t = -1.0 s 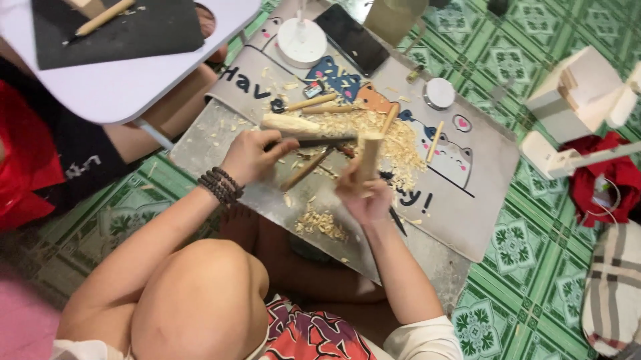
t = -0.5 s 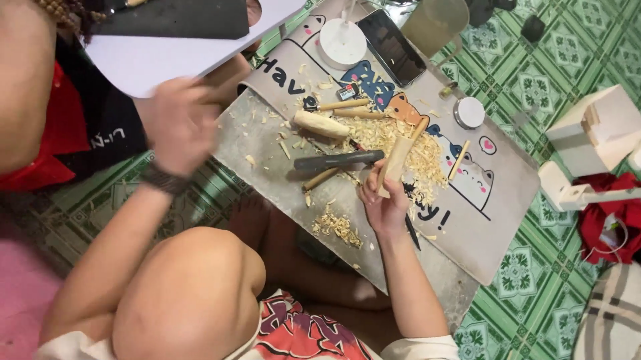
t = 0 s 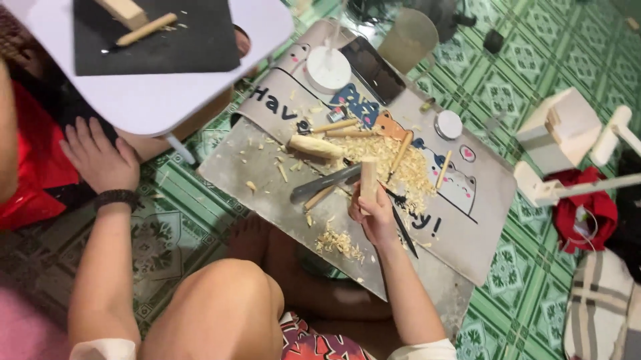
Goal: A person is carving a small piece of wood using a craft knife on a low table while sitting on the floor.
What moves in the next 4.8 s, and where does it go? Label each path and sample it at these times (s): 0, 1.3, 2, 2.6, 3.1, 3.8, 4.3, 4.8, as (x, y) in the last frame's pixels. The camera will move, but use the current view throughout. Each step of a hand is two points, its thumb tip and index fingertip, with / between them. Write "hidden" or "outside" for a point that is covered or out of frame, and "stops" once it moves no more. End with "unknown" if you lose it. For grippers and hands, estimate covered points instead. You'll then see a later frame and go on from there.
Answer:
light wooden block: (369, 181) (359, 186) (356, 183) (354, 182) (358, 187) (373, 182) stops
dark gray sanding file: (330, 181) (330, 181) (330, 181) (330, 181) (330, 181) (342, 176) (343, 160) (345, 141)
left hand: (115, 139)/(92, 118) (106, 132)/(82, 111) (122, 116)/(98, 99) (149, 127)/(136, 121) (192, 169)/(173, 174) (310, 193)/(303, 179) (324, 186)/(309, 178) (330, 160)/(321, 163)
right hand: (358, 201)/(355, 187) (352, 200)/(348, 188) (348, 197)/(345, 184) (347, 197)/(344, 186) (351, 195)/(347, 187) (376, 189)/(359, 186) (365, 189)/(353, 188) (356, 190)/(363, 186)

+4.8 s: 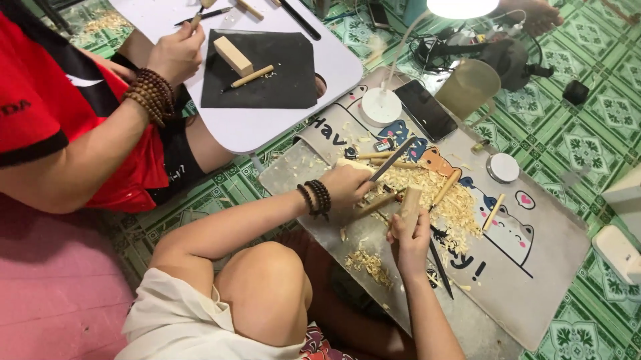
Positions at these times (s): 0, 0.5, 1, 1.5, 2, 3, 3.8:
light wooden block: (410, 210) (409, 206) (409, 189) (411, 200) (403, 196) (397, 197) (402, 211)
dark gray sanding file: (388, 165) (425, 181) (397, 193) (391, 185) (400, 193) (394, 166) (395, 183)
left hand: (374, 184)/(366, 186) (392, 189)/(401, 187) (381, 198)/(376, 195) (374, 195)/(356, 197) (379, 196)/(361, 205) (367, 179)/(351, 197) (371, 186)/(348, 201)
right hand: (396, 215)/(404, 213) (389, 205)/(407, 193) (390, 204)/(404, 192) (393, 202)/(409, 193) (387, 201)/(403, 196) (384, 201)/(402, 192) (389, 208)/(404, 196)

